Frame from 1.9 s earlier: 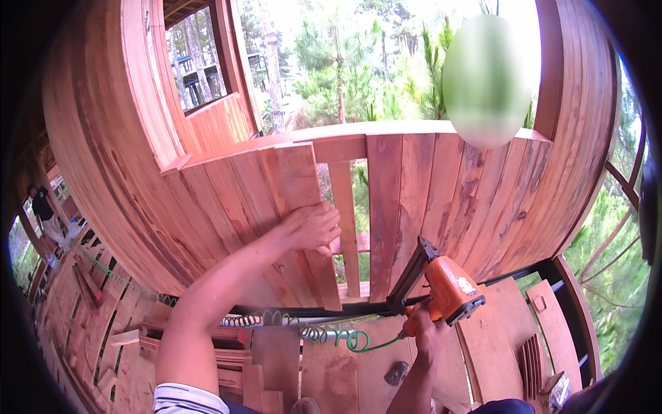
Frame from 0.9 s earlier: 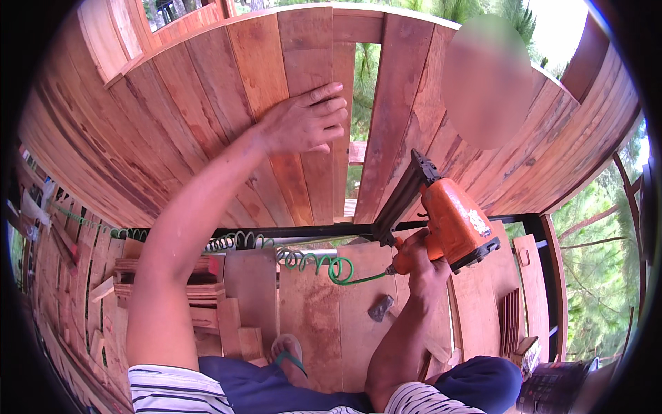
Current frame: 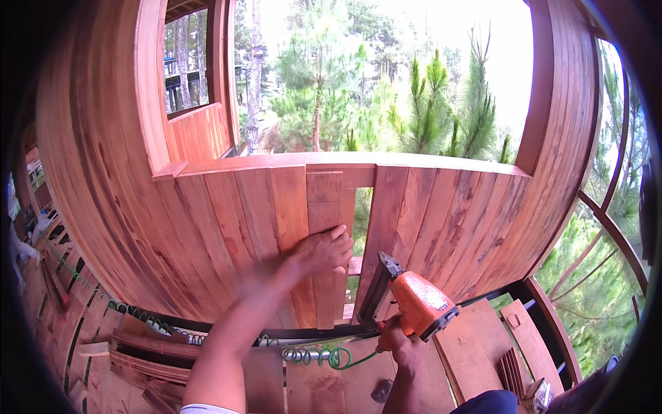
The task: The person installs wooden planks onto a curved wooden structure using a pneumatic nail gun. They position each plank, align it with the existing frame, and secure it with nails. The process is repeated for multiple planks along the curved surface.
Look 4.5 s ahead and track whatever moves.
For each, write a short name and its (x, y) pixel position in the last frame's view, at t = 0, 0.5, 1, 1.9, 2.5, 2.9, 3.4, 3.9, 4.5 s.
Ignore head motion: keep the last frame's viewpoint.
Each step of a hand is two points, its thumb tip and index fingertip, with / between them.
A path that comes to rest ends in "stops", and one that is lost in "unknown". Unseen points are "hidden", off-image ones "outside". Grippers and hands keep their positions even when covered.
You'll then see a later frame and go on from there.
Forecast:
orange pneumatic nail gun: (414, 300) (450, 311) (426, 357) (408, 365) stops
reddish wooden plank: (326, 252) (280, 251) (265, 319) (276, 259) (328, 249) (318, 253) (323, 246) stops
left hand: (343, 271)/(342, 249) (313, 283)/(302, 253) (182, 308)/(167, 315) (276, 360)/(267, 370) (318, 185)/(306, 161) (335, 249)/(338, 213) (343, 241)/(349, 216) (341, 230)/(338, 218) (340, 227)/(336, 221)
right hand: (393, 324)/(396, 315) (431, 324)/(440, 310) (420, 355)/(423, 354) (303, 311)/(313, 277) (335, 233)/(340, 227) (323, 257)/(327, 253) (330, 256)/(330, 251) (334, 249)/(343, 246) (336, 249)/(345, 248)

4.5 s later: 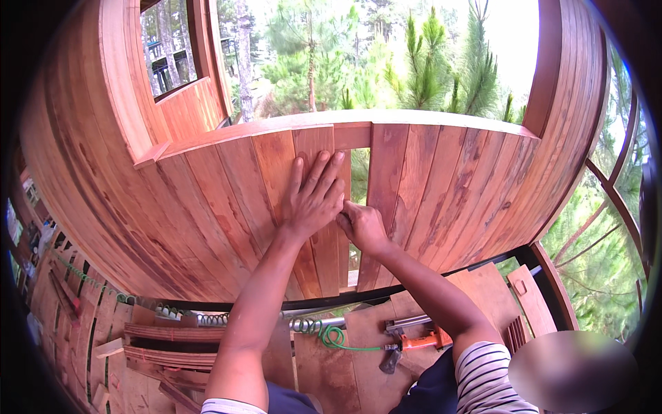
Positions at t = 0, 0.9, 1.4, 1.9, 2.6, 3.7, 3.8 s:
reddish wooden plank: (321, 211) (322, 210) (327, 223) (321, 211) (321, 211) (327, 219) (327, 217)
left hand: (338, 192)/(334, 186) (338, 188)/(334, 181) (341, 176)/(342, 159) (338, 189)/(336, 178) (338, 190)/(336, 181) (361, 191)/(363, 172) (358, 193)/(365, 173)
right hand: (336, 216)/(345, 214) (341, 213)/(344, 207) (341, 280)/(348, 277) (336, 279)/(338, 285) (347, 281)/(332, 288) (354, 290)/(347, 300) (362, 295)/(360, 297)

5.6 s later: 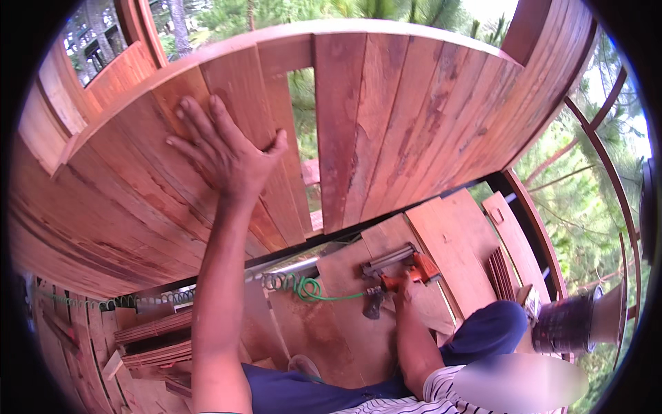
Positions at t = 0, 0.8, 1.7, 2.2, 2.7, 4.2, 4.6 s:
orange pneumatic nail gun: (405, 269) (325, 139) (292, 121) (277, 126) (276, 122) (309, 266) (306, 266)
reddish wooden plank: (264, 160) (281, 150) (281, 154) (282, 162) (286, 164) (278, 169) (278, 172)
left hand: (276, 126)/(215, 91) (291, 123)/(228, 93) (278, 122)/(229, 92) (272, 119)/(230, 94) (290, 124)/(228, 91) (289, 138)/(276, 94) unknown
right hand: (406, 269)/(406, 268) (330, 196)/(335, 151) (309, 174)/(301, 138) (300, 181)/(296, 132) (300, 173)/(293, 151) (307, 266)/(303, 256) (306, 267)/(303, 257)

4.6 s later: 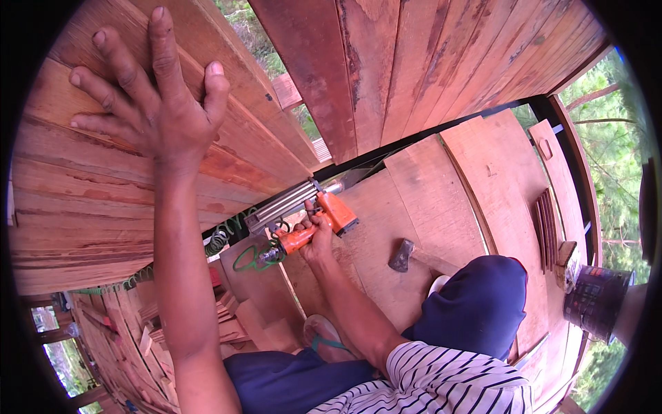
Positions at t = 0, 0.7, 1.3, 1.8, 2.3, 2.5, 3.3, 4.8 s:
orange pneumatic nail gun: (310, 216) (303, 219) (304, 222) (295, 223) (385, 217) (395, 213) (373, 234) (373, 234)
reddish wooden plank: (231, 114) (233, 121) (240, 128) (250, 149) stops
reddish wooden plank: hidden hidden hidden hidden (246, 381) (246, 381) (235, 394) (251, 94)
right hand: (311, 215)/(307, 203) (306, 218)/(302, 202) (306, 222)/(301, 206) (300, 219)/(297, 213) (398, 211)/(385, 200) (403, 215)/(396, 205) (264, 290)/(271, 269) (273, 93)/(281, 68)

